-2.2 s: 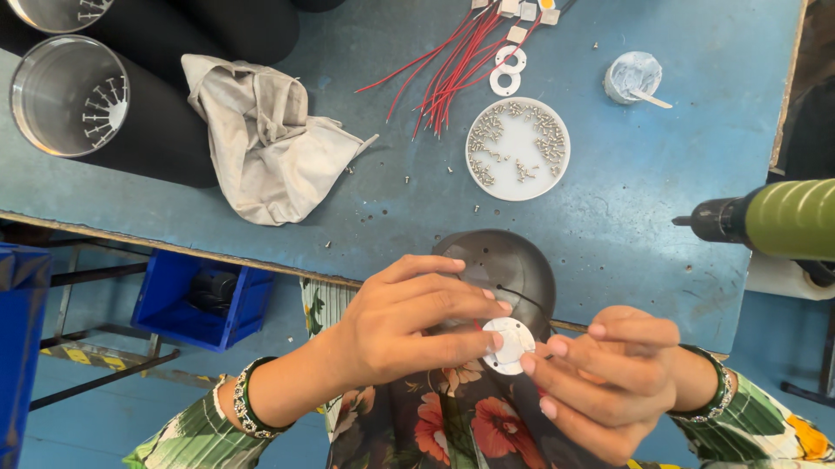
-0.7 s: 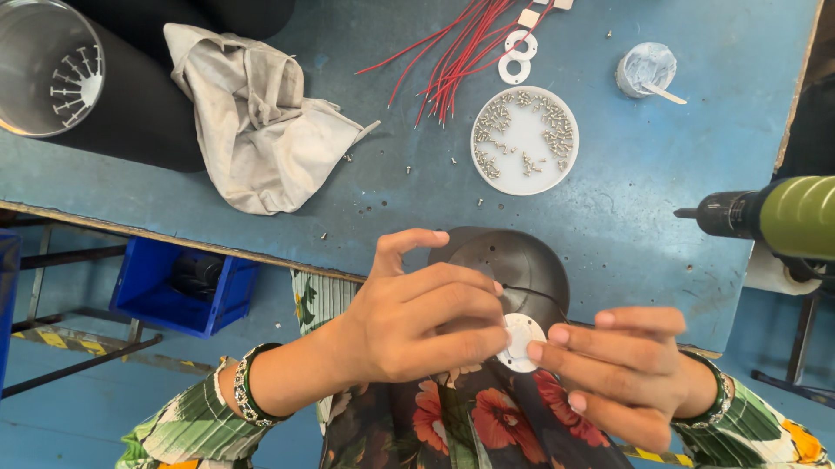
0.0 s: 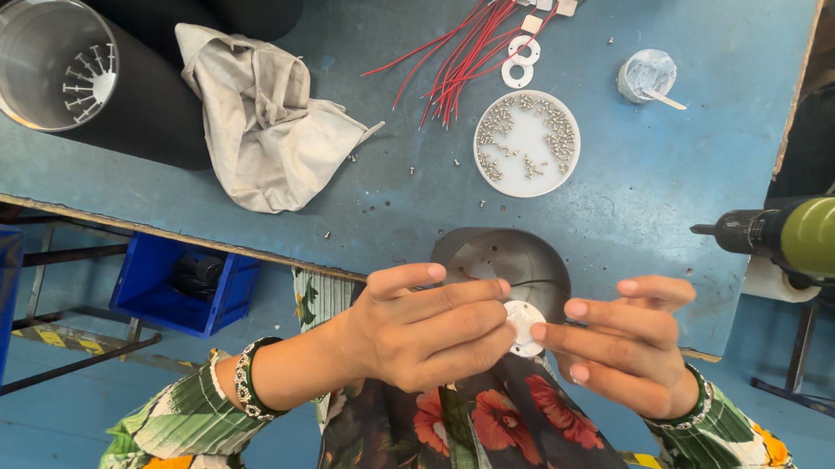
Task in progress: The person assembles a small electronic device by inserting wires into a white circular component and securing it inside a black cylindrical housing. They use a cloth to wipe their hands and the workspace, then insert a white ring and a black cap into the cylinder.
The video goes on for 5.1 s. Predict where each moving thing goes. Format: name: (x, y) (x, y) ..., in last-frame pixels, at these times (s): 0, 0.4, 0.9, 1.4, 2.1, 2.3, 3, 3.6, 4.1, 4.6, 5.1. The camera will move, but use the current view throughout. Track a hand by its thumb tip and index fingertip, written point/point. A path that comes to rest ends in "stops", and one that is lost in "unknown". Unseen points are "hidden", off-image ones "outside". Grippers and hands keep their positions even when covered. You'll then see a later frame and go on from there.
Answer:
white plastic ring: (522, 328) (522, 340) (521, 340) (525, 333) (524, 332) (525, 333) (526, 347) stops
LED chip with red and black wires: (522, 328) (522, 340) (521, 341) (525, 333) (525, 331) (526, 330) (526, 347) stops
left hand: (484, 329)/(504, 333) (481, 324)/(490, 325) (484, 335)/(497, 334) (486, 329)/(497, 329) (493, 335)/(468, 342) (501, 330)/(468, 341) (483, 347)/(474, 358) (490, 359)/(489, 366) (489, 364)/(480, 372) (488, 365)/(490, 373) (495, 366)/(480, 380)
right hand: (543, 332)/(583, 363) (554, 339)/(591, 377) (562, 344)/(585, 365) (549, 318)/(599, 367) (540, 325)/(598, 354) (540, 329)/(600, 346) (577, 335)/(602, 383) (557, 334)/(591, 373) (544, 350)/(590, 373) (549, 338)/(590, 371) (543, 344)/(590, 371)

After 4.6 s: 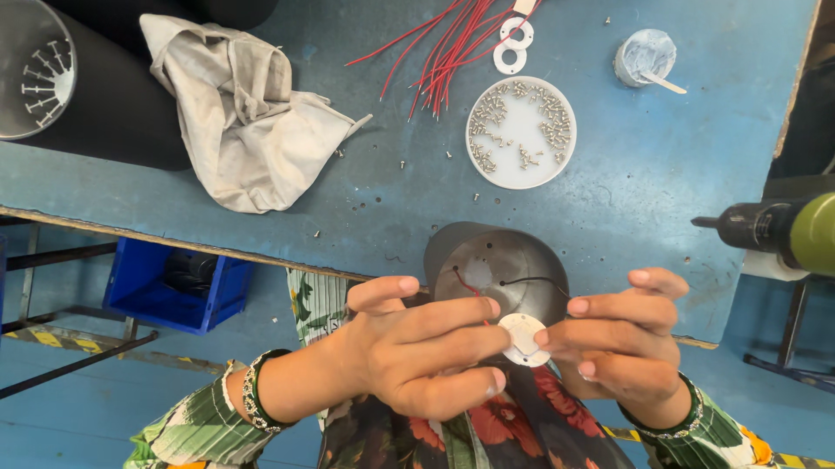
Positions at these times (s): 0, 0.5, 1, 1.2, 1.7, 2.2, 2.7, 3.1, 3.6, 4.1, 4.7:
white plastic ring: (523, 340) (525, 343) (518, 346) (519, 351) (513, 346) (515, 338) (528, 347) (526, 345) (515, 310) (516, 255) (453, 178)
LED chip with red and black wires: (523, 340) (526, 343) (521, 346) (521, 351) (517, 346) (518, 340) (528, 345) (526, 343) (515, 307) (516, 255) (521, 214)
left hand: (484, 363)/(487, 373) (492, 364)/(477, 380) (514, 429)/(462, 397) (494, 406)/(453, 404) (477, 395)/(459, 391) (478, 368)/(468, 379) (483, 349)/(489, 355) (488, 365)/(466, 368) (485, 305)/(476, 297) (493, 259)/(465, 200) (421, 186)/(373, 134)
right hand: (546, 330)/(589, 365) (541, 337)/(589, 365) (535, 336)/(594, 351) (529, 344)/(578, 360) (532, 358)/(569, 372) (538, 334)/(582, 356) (584, 340)/(626, 360) (548, 336)/(615, 362) (534, 311)/(599, 302) (559, 249)/(604, 200) (558, 233)/(628, 207)

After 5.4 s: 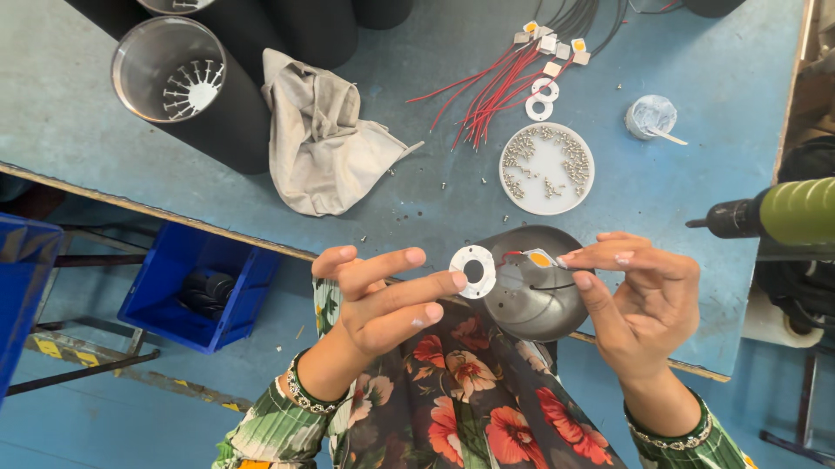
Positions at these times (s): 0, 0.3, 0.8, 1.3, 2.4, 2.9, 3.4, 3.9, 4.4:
white plastic ring: (472, 271) (471, 280) (472, 290) (521, 313) (526, 299) (539, 292) (554, 289) (560, 285) (561, 291)
LED chip with red and black wires: (540, 259) (542, 260) (541, 261) (546, 275) (530, 294) (541, 293) (551, 291) (559, 288) (560, 293)
left hand: (438, 301)/(425, 306) (437, 281)/(415, 304) (451, 283)/(417, 301) (490, 302)/(462, 294) (499, 281)/(475, 268) (511, 293)/(494, 250) (534, 297)/(517, 244) (539, 301)/(527, 248) (541, 303)/(539, 250)
right hand: (581, 270)/(628, 256) (583, 269)/(631, 255) (577, 270)/(625, 253) (579, 285)/(630, 263) (555, 312)/(607, 305) (572, 305)/(617, 281) (577, 297)/(627, 272) (581, 292)/(634, 269) (580, 299)/(625, 278)

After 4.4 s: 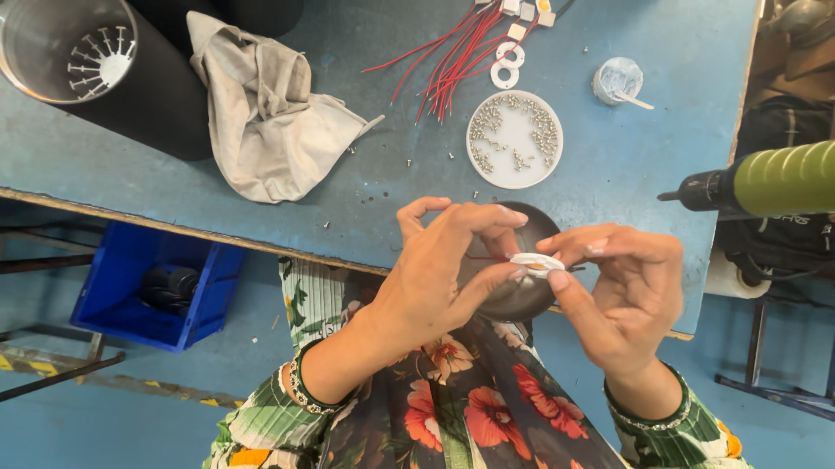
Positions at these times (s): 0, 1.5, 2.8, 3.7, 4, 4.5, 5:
white plastic ring: (538, 263) (542, 265) (525, 309) (515, 310) (514, 316) (508, 317) (507, 318)
LED chip with red and black wires: (536, 266) (541, 269) (527, 308) (517, 309) (515, 316) (508, 317) (507, 318)
left hand: (517, 278)/(514, 221) (521, 273)/(498, 229) (506, 316)/(512, 307) (492, 296)/(489, 282) (488, 311)/(473, 320) (476, 332)/(457, 338) (467, 332)/(461, 351)
right hand: (557, 270)/(604, 245) (557, 277)/(604, 239) (557, 317)/(590, 313) (529, 336)/(571, 342) (534, 342)/(573, 345) (529, 333)/(562, 335) (524, 330)/(574, 348)

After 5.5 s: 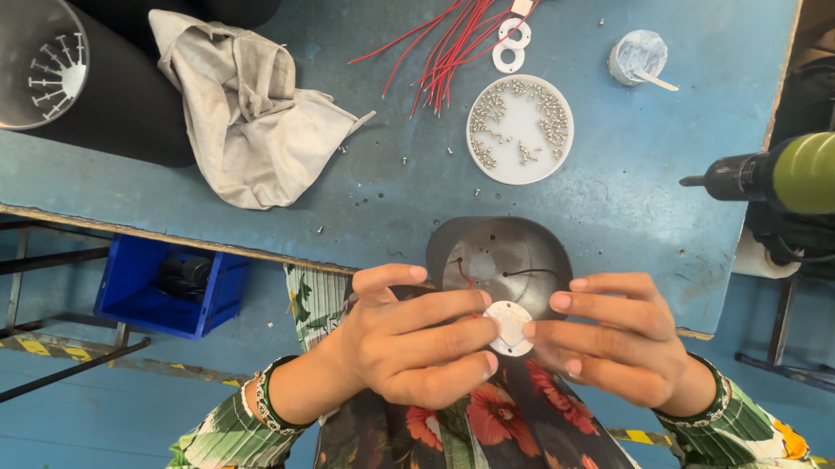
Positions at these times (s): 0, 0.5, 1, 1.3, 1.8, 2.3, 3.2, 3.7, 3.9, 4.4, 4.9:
white plastic ring: (508, 328) (510, 327) (511, 325) (503, 318) (502, 338) (504, 331) (482, 276) (383, 193) (373, 184) (361, 185) (361, 185)
LED chip with red and black wires: (509, 328) (512, 326) (514, 323) (507, 315) (506, 338) (510, 330) (522, 258) (512, 276) (494, 248) (490, 229) (490, 229)
off-white cloth rag: (250, 112) (250, 112) (250, 112) (250, 112) (250, 112) (250, 112) (250, 112) (250, 112) (250, 112) (250, 112) (218, 184)
left hand: (475, 348)/(481, 366) (489, 331)/(495, 383) (486, 359)/(467, 384) (481, 353)/(456, 378) (492, 423)/(454, 392) (479, 365)/(459, 381) (457, 276)/(408, 280) (378, 198)/(370, 188) (380, 200)/(361, 169) (290, 138)/(254, 99) (251, 270)/(232, 265)
right hand: (530, 331)/(575, 351) (529, 331)/(572, 348) (523, 336)/(556, 350) (518, 327)/(560, 347) (523, 352)/(567, 369) (525, 337)/(576, 375) (552, 257)/(610, 241) (554, 266)/(613, 254) (563, 265)/(628, 246) (631, 341)/(722, 326) (357, 309)/(353, 219)

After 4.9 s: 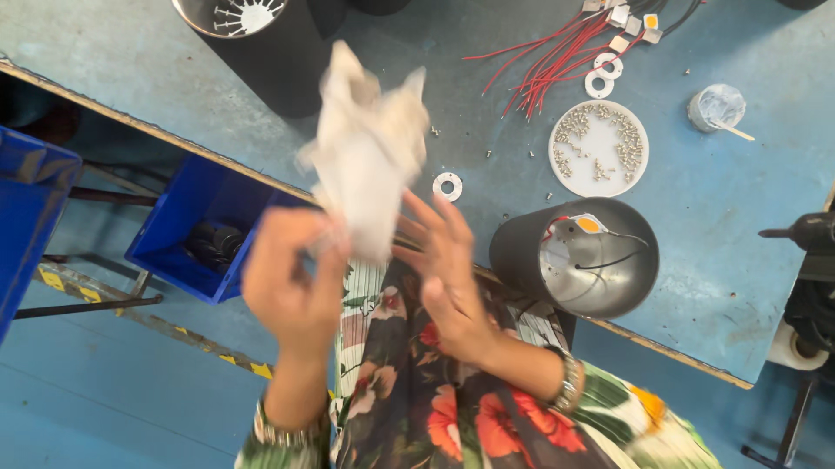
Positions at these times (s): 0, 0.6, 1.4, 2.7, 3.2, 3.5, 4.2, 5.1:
off-white cloth rag: (365, 150) (332, 288) (316, 302) (363, 306) (404, 318) (381, 325) (377, 144) (409, 52)
left hand: (345, 237)/(331, 227) (369, 377)/(377, 305) (251, 320)/(259, 285) (374, 329)/(364, 309) (398, 373)/(400, 346) (366, 364)/(354, 340) (366, 128)/(371, 115) (605, 74)/(608, 68)
right hand: (437, 288)/(444, 212) (361, 225)/(345, 255) (295, 462)/(275, 349) (365, 306)/(359, 286) (405, 254)/(406, 310) (387, 275)/(372, 313) (407, 415)/(371, 383) (648, 331)/(665, 319)

